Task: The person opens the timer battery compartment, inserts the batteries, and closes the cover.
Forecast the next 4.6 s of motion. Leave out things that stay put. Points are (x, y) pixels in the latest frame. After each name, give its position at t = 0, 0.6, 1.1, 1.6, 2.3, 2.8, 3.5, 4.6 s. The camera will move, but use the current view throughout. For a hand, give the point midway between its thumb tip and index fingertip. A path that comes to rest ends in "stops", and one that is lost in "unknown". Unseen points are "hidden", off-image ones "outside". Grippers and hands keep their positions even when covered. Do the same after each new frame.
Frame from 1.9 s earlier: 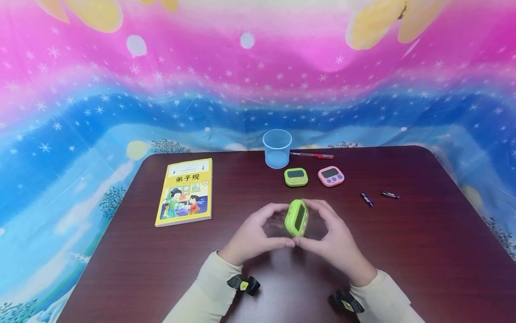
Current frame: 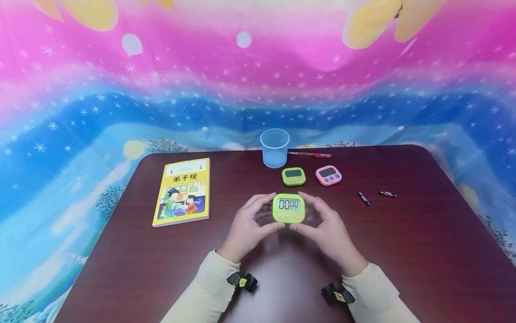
green digital timer: (289, 208) (275, 202) (264, 201) (256, 192) (253, 180) stops
left hand: (284, 211) (271, 204) (259, 204) (252, 194) (249, 182) stops
right hand: (297, 210) (285, 205) (273, 203) (266, 193) (263, 178) (263, 177) (263, 177) (264, 182)

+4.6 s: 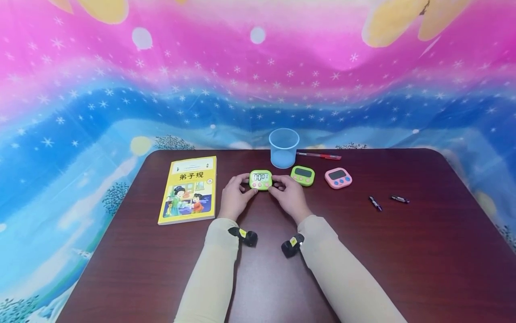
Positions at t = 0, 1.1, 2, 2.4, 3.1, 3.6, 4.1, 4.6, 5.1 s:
green digital timer: (303, 175) (303, 175) (303, 176) (302, 176) (302, 176) (302, 180) (302, 188) (303, 198) (301, 202)
left hand: (256, 182) (255, 182) (269, 182) (287, 182) (298, 180) (298, 182) (299, 189) (301, 198) (300, 203)
right hand: (272, 183) (273, 184) (299, 183) (307, 180) (310, 178) (312, 178) (318, 184) (318, 193) (315, 200)

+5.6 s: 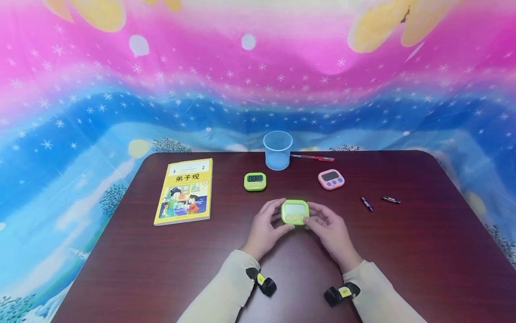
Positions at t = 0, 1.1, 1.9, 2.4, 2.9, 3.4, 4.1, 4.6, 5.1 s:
green digital timer: (295, 212) (301, 224) (303, 223) (300, 224) (299, 222) (298, 219) (297, 212) (303, 219) (303, 224)
green battery cover: hidden hidden hidden hidden hidden (300, 227) (304, 218) (312, 219) (312, 220)
left hand: (292, 213) (305, 228) (305, 221) (305, 224) (301, 221) (295, 220) (297, 219) (298, 225) (301, 225)
right hand: (307, 211) (305, 224) (304, 225) (302, 226) (303, 226) (307, 221) (310, 216) stops

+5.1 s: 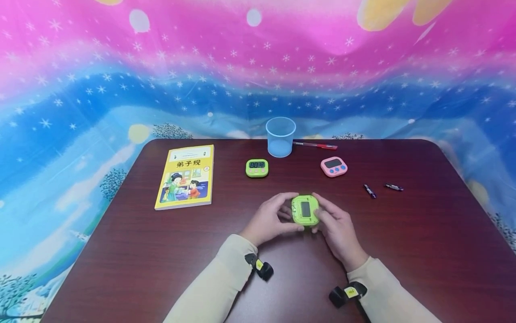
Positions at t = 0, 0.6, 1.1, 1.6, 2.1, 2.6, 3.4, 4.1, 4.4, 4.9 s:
green digital timer: (306, 211) (302, 206) (305, 215) (308, 217) (306, 222) (306, 221) (310, 221) (310, 222) (309, 222) (301, 215)
green battery cover: (314, 207) (310, 201) (307, 205) (308, 207) (305, 211) (305, 208) (310, 208) (310, 211) (313, 206) (327, 205)
left hand: (304, 212) (302, 212) (308, 215) (312, 212) (306, 210) (307, 209) (313, 223) (313, 224) (312, 222) (304, 216)
right hand: (317, 203) (312, 206) (316, 205) (313, 207) (309, 212) (310, 210) (317, 208) (318, 212) (323, 208) (335, 205)

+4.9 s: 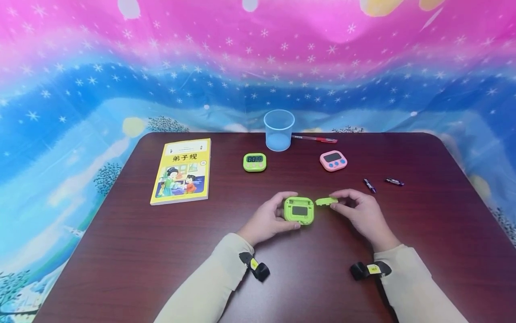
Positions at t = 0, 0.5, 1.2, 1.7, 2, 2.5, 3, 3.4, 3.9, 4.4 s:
small dark battery: (369, 186) (369, 186) (369, 186) (369, 186) (369, 186) (369, 186) (370, 185) (371, 181) (355, 182) (327, 191)
right hand: (334, 201) (336, 203) (337, 204) (337, 201) (348, 191) (376, 182) (375, 187) (378, 183) (363, 182) (337, 192)

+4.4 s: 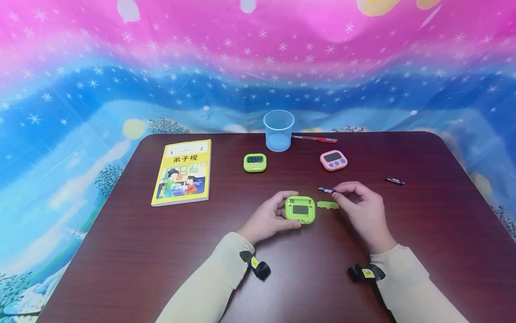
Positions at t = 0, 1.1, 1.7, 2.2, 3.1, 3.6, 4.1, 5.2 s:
green digital timer: (300, 210) (301, 212) (301, 214) (305, 220) (304, 219) (303, 214) stops
small dark battery: (327, 190) (306, 203) (303, 206) (305, 212) (304, 211) (303, 205) stops
left hand: (302, 211) (304, 212) (304, 214) (310, 221) (308, 219) (306, 214) stops
right hand: (337, 192) (319, 201) (316, 204) (319, 211) (317, 210) (330, 197) (338, 200) (337, 207)

